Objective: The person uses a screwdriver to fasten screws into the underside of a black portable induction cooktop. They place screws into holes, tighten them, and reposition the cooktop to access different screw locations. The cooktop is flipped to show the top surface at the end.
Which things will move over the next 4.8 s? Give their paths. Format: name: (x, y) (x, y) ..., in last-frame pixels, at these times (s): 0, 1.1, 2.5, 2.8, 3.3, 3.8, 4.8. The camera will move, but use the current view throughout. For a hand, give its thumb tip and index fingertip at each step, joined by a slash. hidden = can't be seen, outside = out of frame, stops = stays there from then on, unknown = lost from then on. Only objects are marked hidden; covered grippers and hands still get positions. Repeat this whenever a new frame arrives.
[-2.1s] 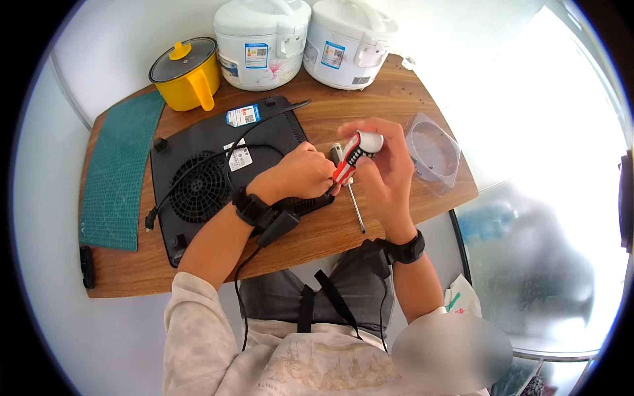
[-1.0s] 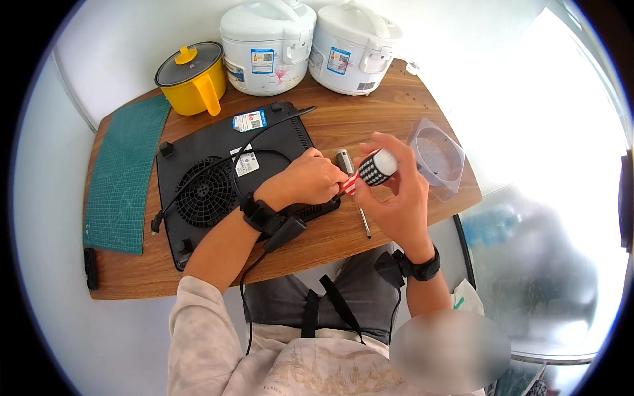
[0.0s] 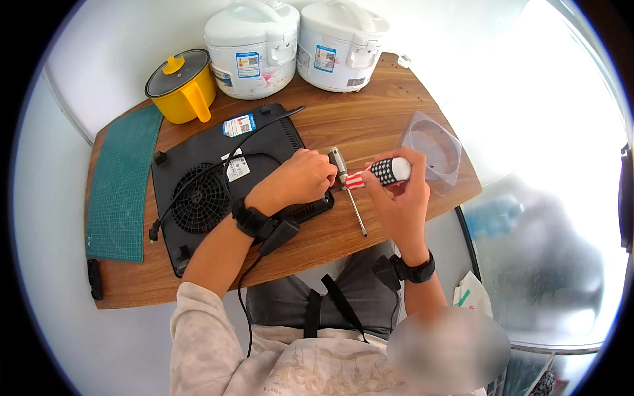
American flag pattern screwdriver: (372, 175) (383, 220) (378, 215) (378, 200) (376, 198) (372, 191) (375, 184)
left hand: (322, 179)/(325, 186) (323, 182)/(322, 190) (324, 181)/(324, 188) (326, 180)/(326, 188) (323, 199)/(326, 166) (311, 217)/(310, 168) (321, 211)/(319, 175)
right hand: (363, 175)/(386, 155) (386, 225)/(401, 219) (374, 224)/(392, 206) (369, 206)/(388, 191) (367, 200)/(388, 182) (362, 190)/(388, 176) (374, 174)/(394, 161)

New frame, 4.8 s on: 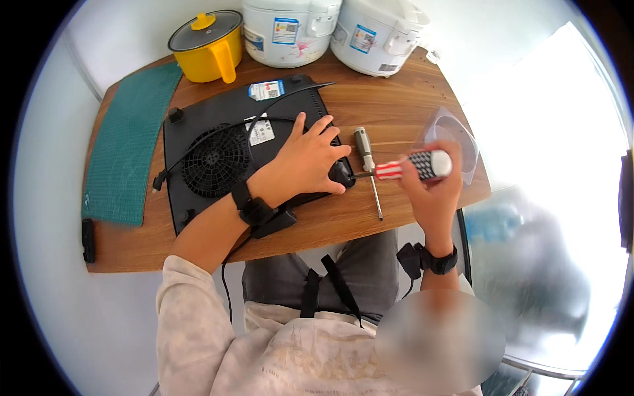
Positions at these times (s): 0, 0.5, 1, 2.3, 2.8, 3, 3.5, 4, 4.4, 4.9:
American flag pattern screwdriver: (402, 169) (410, 200) (417, 203) (407, 200) (393, 182) (386, 163) (409, 165) (402, 169) (381, 141) (354, 142)
left hand: (339, 190)/(342, 153) (340, 189)/(341, 153) (338, 188)/(340, 154) (339, 188)/(343, 165) (338, 190)/(341, 165) (337, 187)/(344, 164) (338, 188)/(341, 166) stops
right hand: (402, 159)/(424, 150) (422, 203)/(438, 205) (426, 208)/(447, 205) (415, 200)/(433, 203) (381, 179)/(406, 178) (371, 149)/(392, 143) (415, 146)/(430, 144) (414, 145)/(423, 146) (365, 129)/(371, 125) (328, 143)/(334, 140)

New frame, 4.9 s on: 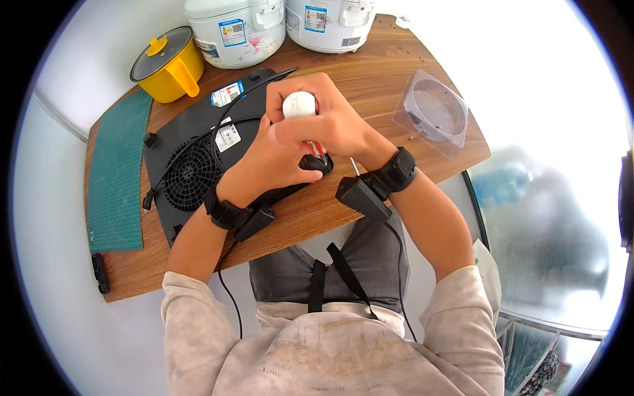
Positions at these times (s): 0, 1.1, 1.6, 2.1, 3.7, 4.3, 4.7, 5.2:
American flag pattern screwdriver: (307, 127) (342, 114) (334, 119) (326, 114) (327, 124) (322, 116) (320, 108) (294, 118)
left hand: (315, 177)/(315, 154) (316, 177)/(317, 142) (318, 174)/(318, 146) (318, 174)/(316, 143) (313, 174)/(313, 150) (324, 173)/(316, 134) (316, 136)/(315, 108) (315, 149)/(307, 123)
right hand: (278, 135)/(286, 130) (321, 99)/(324, 79) (295, 108)/(313, 91) (316, 115)/(330, 81) (333, 117)/(311, 90) (302, 108)/(320, 91) (303, 116)/(307, 74) (286, 132)/(288, 106)

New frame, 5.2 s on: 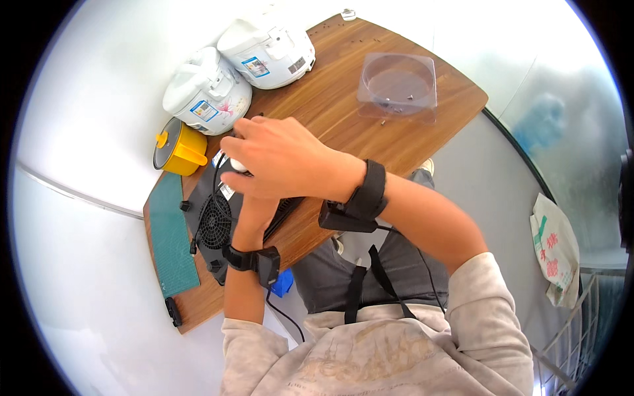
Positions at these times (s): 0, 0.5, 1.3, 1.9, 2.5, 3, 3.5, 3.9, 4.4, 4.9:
American flag pattern screwdriver: (239, 164) (241, 167) (251, 157) (240, 165) (254, 155) (252, 161) (254, 169) (254, 162) stops
left hand: (286, 173)/(274, 155) (278, 166)/(270, 165) (287, 151)/(280, 168) (279, 175)/(278, 150) (283, 162)/(277, 143) (280, 171)/(275, 154) (283, 173)/(283, 155) (277, 167)/(277, 151) (281, 161)/(275, 147) (275, 153)/(269, 140)
right hand: (236, 176)/(233, 158) (235, 183)/(235, 152) (225, 167)/(227, 168) (234, 179)/(224, 178) (247, 175)/(232, 157) (258, 170)/(232, 148) (248, 187)/(228, 161) (240, 179)/(235, 152) (234, 186)/(222, 154) (237, 187)/(224, 165)

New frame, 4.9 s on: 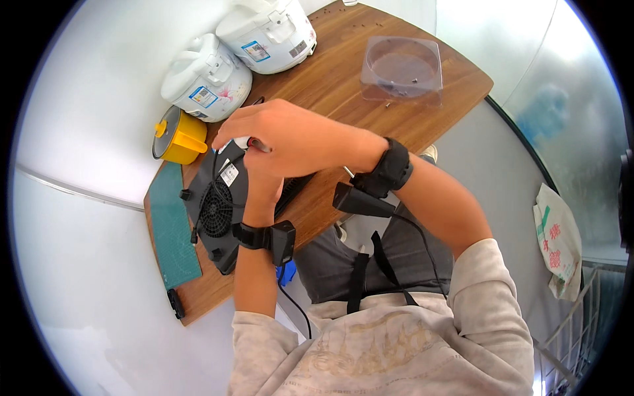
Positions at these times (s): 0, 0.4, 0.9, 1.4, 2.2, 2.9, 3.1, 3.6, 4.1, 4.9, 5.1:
American flag pattern screwdriver: (256, 145) (256, 140) (259, 131) (287, 124) (284, 124) (274, 133) (276, 137) (292, 118) (333, 84) (320, 93) (316, 96)
left hand: (276, 136)/(270, 124) (287, 134)/(275, 121) (285, 166)/(291, 149) (310, 171)/(318, 156) (293, 152)/(307, 141) (304, 156)/(311, 150) (303, 158)/(312, 149) (303, 154)/(316, 147) (301, 134)/(317, 134) (299, 136)/(310, 142) (297, 135)/(307, 143)
right hand: (237, 170)/(224, 148) (244, 154)/(235, 126) (247, 145)/(253, 121) (266, 136)/(278, 113) (275, 129)/(270, 109) (270, 150)/(255, 110) (276, 149)/(257, 116) (287, 119)/(276, 73) (324, 70)/(345, 28) (321, 80)/(336, 32) (316, 78)/(335, 32)

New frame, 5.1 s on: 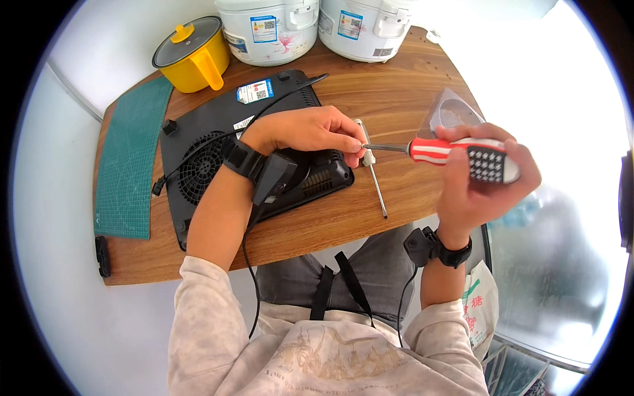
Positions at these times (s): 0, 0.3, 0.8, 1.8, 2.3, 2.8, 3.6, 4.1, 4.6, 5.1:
American flag pattern screwdriver: (446, 153) (469, 163) (381, 158) (444, 159) (420, 223) (342, 253) (344, 218) (327, 169) (376, 184) (403, 210)
black induction cooktop: (248, 157) (248, 157) (248, 157) (248, 157) (248, 157) (247, 155) (246, 206) (238, 191) (247, 168) (253, 184)
small screw: (363, 147) (360, 132) hidden hidden hidden hidden hidden hidden hidden hidden
left hand: (360, 147)/(358, 158) (361, 133)/(353, 149) (360, 145)/(354, 155) (362, 142)/(363, 146) (304, 110)/(307, 104) (228, 135)/(215, 86) (213, 215)/(172, 189) (206, 205)/(157, 191) (215, 170)/(180, 174) (238, 190)/(203, 174)
right hand: (457, 139)/(511, 132) (482, 140)/(500, 131) (363, 152)/(365, 145) (433, 155)/(435, 151) (406, 222)/(410, 199) (306, 243)/(315, 190) (310, 206)/(328, 156) (284, 151)/(292, 138) (343, 142)/(351, 136) (403, 163)/(414, 163)

